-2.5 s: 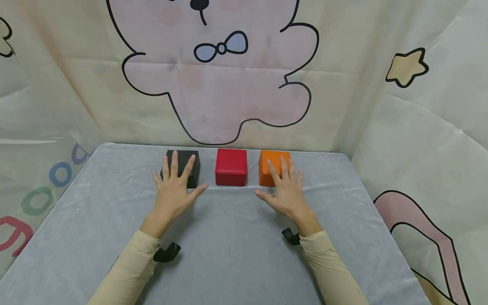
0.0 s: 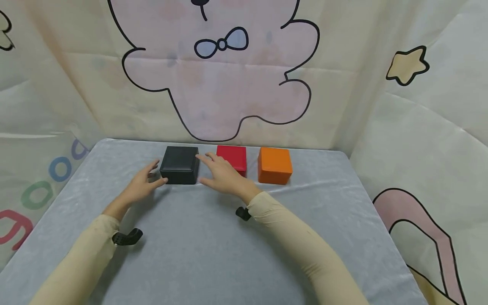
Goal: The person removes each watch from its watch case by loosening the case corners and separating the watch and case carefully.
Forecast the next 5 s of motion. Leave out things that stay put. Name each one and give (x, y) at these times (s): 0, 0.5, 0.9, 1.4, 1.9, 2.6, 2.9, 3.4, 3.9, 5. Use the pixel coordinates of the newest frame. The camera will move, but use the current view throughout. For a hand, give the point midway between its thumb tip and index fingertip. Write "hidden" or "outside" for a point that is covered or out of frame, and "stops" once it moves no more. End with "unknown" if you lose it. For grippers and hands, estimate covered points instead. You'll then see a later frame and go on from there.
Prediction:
right hand: (200, 168) (187, 164) (185, 165) (188, 165) (188, 167) (185, 165) (185, 165) (185, 163) (185, 160) (185, 151)

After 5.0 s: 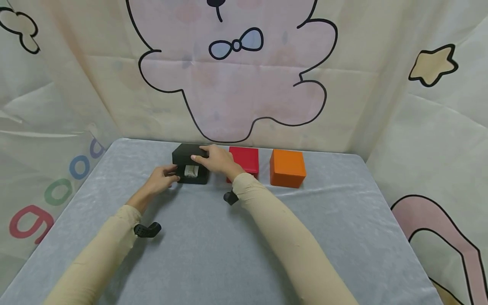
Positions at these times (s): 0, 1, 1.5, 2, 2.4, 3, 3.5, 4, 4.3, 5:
left hand: (180, 171) (181, 169) (181, 169) (181, 169) (180, 166) (181, 156) (188, 155) (187, 155) (187, 157) (190, 158)
right hand: (198, 152) (202, 140) (209, 133) (211, 135) (211, 137) (209, 145) (205, 159) (203, 166) (202, 169) (203, 170)

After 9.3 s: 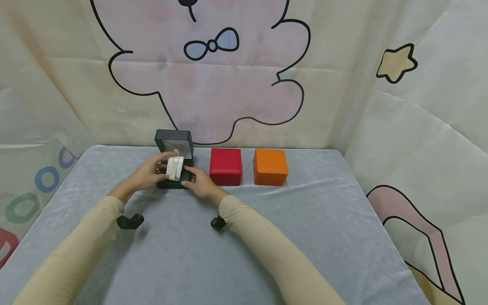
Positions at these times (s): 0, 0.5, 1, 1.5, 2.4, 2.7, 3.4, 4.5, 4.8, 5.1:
cream strap wristwatch: (175, 168) (177, 164) (173, 165) (171, 169) (173, 174) (175, 178) (191, 186) (204, 187) stops
white watch cushion: (175, 168) (176, 163) (173, 164) (171, 169) (173, 174) (175, 178) (191, 186) (202, 188) stops
left hand: (175, 165) (176, 159) (173, 160) (170, 163) (172, 170) (174, 174) (190, 182) (201, 185) stops
right hand: (185, 175) (185, 174) (185, 175) (185, 174) (191, 181) (193, 183) (199, 187) (199, 188) stops

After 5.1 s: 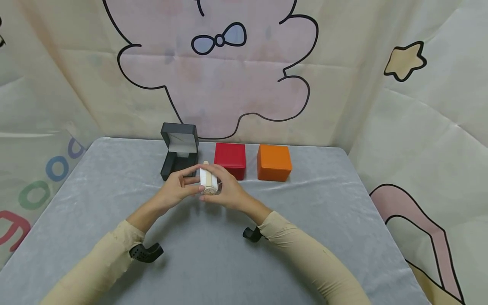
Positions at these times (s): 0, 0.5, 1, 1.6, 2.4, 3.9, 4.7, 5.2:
left hand: (206, 177) (209, 179) (210, 181) (208, 186) (211, 187) (211, 180) (209, 179) (206, 178)
right hand: (201, 182) (205, 183) (207, 184) (207, 191) (211, 192) (211, 182) stops

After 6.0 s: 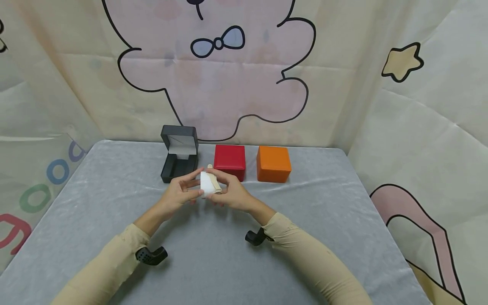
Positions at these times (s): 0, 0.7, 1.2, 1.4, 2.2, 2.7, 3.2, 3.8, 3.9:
white watch cushion: (208, 185) (204, 187) (202, 189) (202, 189) (200, 186) (200, 187) (193, 181) (186, 179) (184, 178)
left hand: (206, 180) (203, 182) (201, 184) (202, 184) (199, 181) (199, 181) (191, 176) (183, 174) (182, 174)
right hand: (208, 183) (207, 186) (210, 184) (212, 181) (215, 180) (216, 175) (215, 180) (213, 183) (212, 184)

